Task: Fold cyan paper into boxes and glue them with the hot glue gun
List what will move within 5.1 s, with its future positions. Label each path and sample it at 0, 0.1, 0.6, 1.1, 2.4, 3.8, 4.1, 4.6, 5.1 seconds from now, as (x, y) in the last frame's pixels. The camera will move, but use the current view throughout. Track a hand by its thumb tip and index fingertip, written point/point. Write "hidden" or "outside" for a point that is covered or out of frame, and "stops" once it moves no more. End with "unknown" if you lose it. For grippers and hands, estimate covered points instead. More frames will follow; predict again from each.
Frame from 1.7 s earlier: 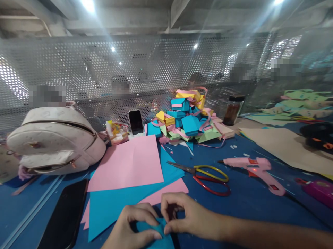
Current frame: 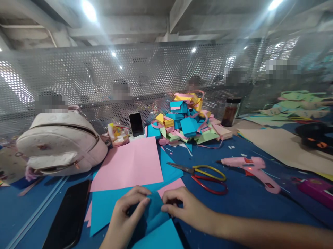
cyan folded paper box: (155, 227) (155, 226) (160, 234) (162, 233) (164, 238) (162, 234) (162, 234) (166, 229) (165, 225)
left hand: (150, 196)/(152, 209) (148, 193)/(154, 208) (155, 207)/(162, 201) (156, 208)/(166, 207) (160, 212)/(158, 216) (160, 207)/(159, 212) (160, 205)/(157, 215) (160, 208)/(159, 217) (158, 204)/(157, 213)
right hand: (161, 209)/(168, 212) (160, 209)/(171, 215) (162, 217)/(166, 223) (161, 209)/(166, 217) (161, 215)/(165, 223) (164, 212)/(167, 216) (164, 213)/(164, 215) (164, 214)/(167, 217) (164, 209)/(165, 212)

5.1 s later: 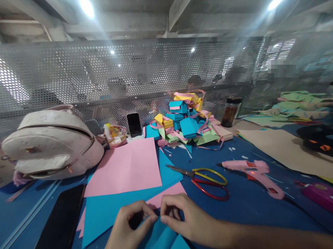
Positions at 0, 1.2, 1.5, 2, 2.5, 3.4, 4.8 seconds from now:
cyan folded paper box: (163, 238) (163, 235) (157, 230) (158, 226) (161, 231) (162, 239) (159, 224)
left hand: (156, 214)/(155, 223) (157, 223)/(157, 224) (152, 207)/(151, 216) (148, 203)/(148, 193) (156, 216)/(158, 220) (156, 211)/(158, 221) unknown
right hand: (163, 219)/(164, 222) (165, 223)/(165, 224) (162, 212)/(165, 214) (162, 197)/(165, 200) (162, 207)/(170, 213) (162, 205)/(169, 208) (169, 218)/(175, 222)

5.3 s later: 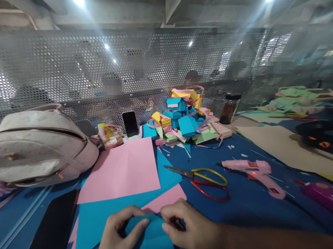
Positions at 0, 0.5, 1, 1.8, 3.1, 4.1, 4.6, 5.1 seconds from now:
cyan folded paper box: (155, 237) (156, 239) outside outside outside outside stops
left hand: (150, 216)/(150, 223) (151, 219)/(152, 221) (154, 225)/(161, 223) (156, 226)/(158, 231) (151, 218)/(152, 216) (153, 225)/(161, 229) (152, 224)/(160, 227) (155, 228)/(162, 232)
right hand: (165, 227)/(179, 229) (167, 231)/(185, 234) (165, 236)/(180, 241) (164, 237)/(169, 242) (163, 226)/(173, 229) (160, 225)/(169, 232) (159, 219)/(169, 232) (163, 229)/(169, 235)

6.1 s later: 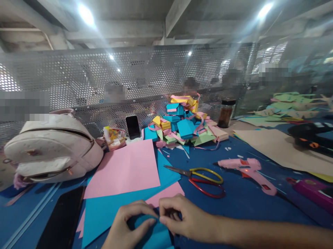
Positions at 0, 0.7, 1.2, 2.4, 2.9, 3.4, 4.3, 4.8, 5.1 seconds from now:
cyan folded paper box: (156, 238) (156, 240) (156, 239) outside outside outside outside outside outside
left hand: (156, 216)/(161, 219) (156, 218)/(157, 224) (154, 208)/(147, 220) (150, 216)/(153, 204) (150, 217)/(153, 205) (149, 217)/(152, 204) (151, 212)/(154, 201) stops
right hand: (161, 221)/(165, 225) (162, 228)/(165, 231) (164, 225)/(169, 227) (179, 204)/(183, 213) (216, 222)/(214, 223) (231, 237)/(225, 227) (205, 213)/(191, 215) (211, 226)/(203, 228) (212, 228)/(203, 233)

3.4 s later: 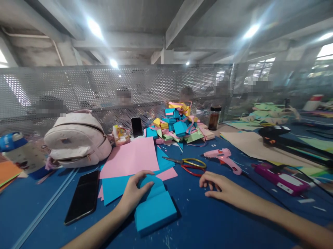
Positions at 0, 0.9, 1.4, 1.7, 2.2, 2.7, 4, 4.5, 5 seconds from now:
right hand: (206, 193)/(202, 189) (190, 180)/(181, 182) (193, 188)/(188, 189) (194, 188)/(187, 191) (187, 197)/(185, 199) (182, 175)/(178, 179) (184, 188)/(185, 190) (176, 176)/(174, 180) (205, 168)/(205, 174)

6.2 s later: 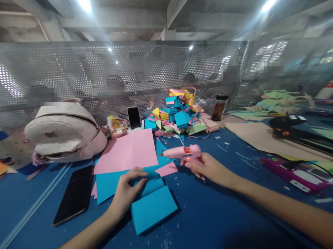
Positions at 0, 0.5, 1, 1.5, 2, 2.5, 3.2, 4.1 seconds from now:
cyan folded paper box: (153, 202) (153, 199) (153, 198) (153, 197) (154, 197) (152, 195) (151, 191) (150, 187)
pink hot glue gun: (188, 154) (180, 163) stops
left hand: (147, 177)/(150, 177) (149, 177)/(149, 178) (150, 177)/(151, 178) (149, 177)/(150, 178) (151, 177)/(151, 178) (147, 176)/(148, 177) (146, 175)/(145, 175) (140, 174)/(144, 175)
right hand: (185, 162)/(185, 166) (177, 171)/(179, 177) (178, 174)/(181, 178) (178, 174)/(183, 180) (178, 174)/(185, 182) (180, 173)/(182, 181) (180, 172)/(185, 180) (179, 173)/(179, 175)

